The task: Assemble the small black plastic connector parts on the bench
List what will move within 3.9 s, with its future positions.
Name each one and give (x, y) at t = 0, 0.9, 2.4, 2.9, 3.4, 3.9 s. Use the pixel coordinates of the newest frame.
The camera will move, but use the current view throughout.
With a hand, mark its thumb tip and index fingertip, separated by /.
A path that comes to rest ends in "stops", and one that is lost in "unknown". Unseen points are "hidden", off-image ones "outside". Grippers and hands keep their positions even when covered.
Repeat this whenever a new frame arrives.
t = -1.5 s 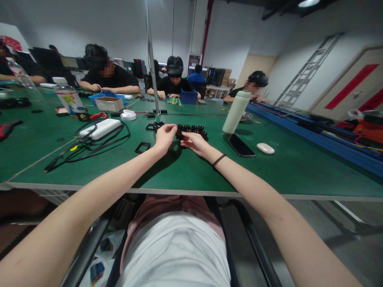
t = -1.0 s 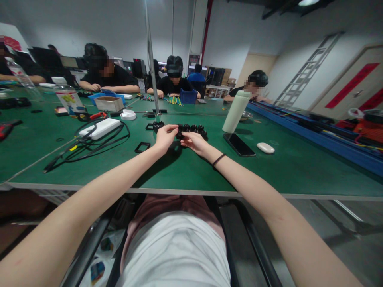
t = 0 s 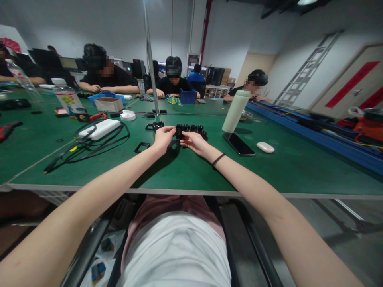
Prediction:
right hand: (182, 133)/(184, 134) (181, 132)/(186, 134) (179, 138)/(184, 136) stops

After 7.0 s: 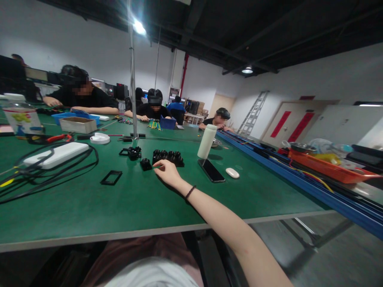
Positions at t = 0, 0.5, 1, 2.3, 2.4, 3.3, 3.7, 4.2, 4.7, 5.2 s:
white wireless earbud: hidden hidden (25, 186) (40, 191) stops
right hand: (155, 170)/(153, 168) (156, 169)/(153, 168) (156, 169)/(154, 168) (152, 163)/(150, 155) (151, 159)/(150, 149) (148, 171)/(147, 160) (145, 172)/(145, 156) (144, 172)/(144, 170) stops

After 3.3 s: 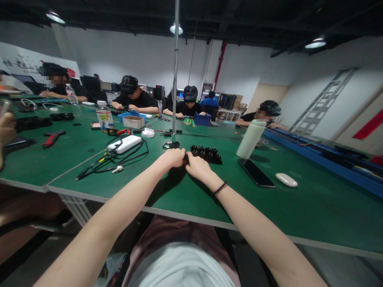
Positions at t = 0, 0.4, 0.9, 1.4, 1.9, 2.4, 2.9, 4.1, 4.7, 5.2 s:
black plastic connector block: (186, 158) (185, 157) (186, 154) (185, 153) (185, 153) (186, 153) (187, 153) (188, 150) stops
left hand: (185, 162)/(183, 155) (185, 161)/(182, 154) (182, 159)/(182, 149) (185, 158)/(181, 147) (184, 158)/(179, 154) (182, 159)/(180, 158) (183, 159)/(182, 157) (184, 156)/(182, 155) (185, 155)/(182, 154) (179, 148)/(176, 146)
right hand: (188, 165)/(187, 155) (185, 165)/(185, 151) (185, 166)/(184, 163) (184, 166)/(184, 165) (184, 167)/(184, 166) (185, 167)/(183, 165) (184, 166)/(183, 164) (183, 167)/(184, 166) stops

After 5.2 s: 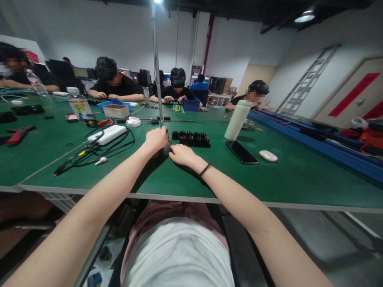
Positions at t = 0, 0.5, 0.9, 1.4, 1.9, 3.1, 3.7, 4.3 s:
small black rectangular plastic frame: hidden hidden hidden hidden hidden (155, 135) (167, 139) (169, 142)
left hand: (166, 134)/(164, 132) (164, 140)/(162, 132) (164, 142)/(162, 136) (165, 143)/(165, 136) (160, 133)/(156, 133) (151, 136)/(148, 132) (167, 138)/(165, 137) (169, 142)/(167, 135)

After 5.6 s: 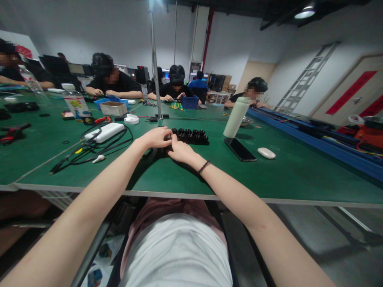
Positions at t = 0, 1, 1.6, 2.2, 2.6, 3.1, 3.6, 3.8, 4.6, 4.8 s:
small black rectangular plastic frame: (169, 139) (168, 143) (168, 145) stops
left hand: (173, 141)/(172, 139) (165, 141)/(165, 138) (167, 143)/(162, 138) (168, 144)/(164, 138) (168, 143)/(164, 137) (168, 142)/(165, 136) (168, 140)/(165, 135) (168, 140)/(165, 134) (169, 138)/(167, 132) (168, 138)/(167, 131)
right hand: (169, 151)/(171, 138) (169, 151)/(171, 141) (169, 152)/(168, 148) (169, 152)/(169, 148) (169, 152)/(168, 148) (174, 148)/(172, 146) (170, 145)/(172, 145) (165, 152)/(168, 148) stops

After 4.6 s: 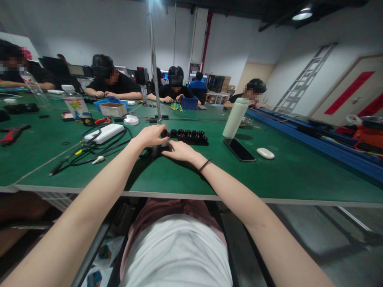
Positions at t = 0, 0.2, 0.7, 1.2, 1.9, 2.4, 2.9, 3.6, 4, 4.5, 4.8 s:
small black rectangular plastic frame: (166, 147) (167, 148) (170, 147) (170, 142) stops
left hand: (168, 138)/(166, 132) (168, 138)/(167, 132) (168, 140)/(167, 134) (169, 146)/(168, 142) (170, 146)/(169, 144) (170, 146)/(167, 144) (170, 144)/(168, 139) stops
right hand: (162, 153)/(167, 148) (164, 154)/(168, 149) (166, 153)/(173, 151) (168, 151)/(174, 149) (168, 151)/(173, 150) (168, 152)/(174, 152) (166, 153)/(174, 147) (168, 152)/(175, 141) (168, 151)/(174, 138) (172, 148)/(171, 136) (172, 148)/(169, 136)

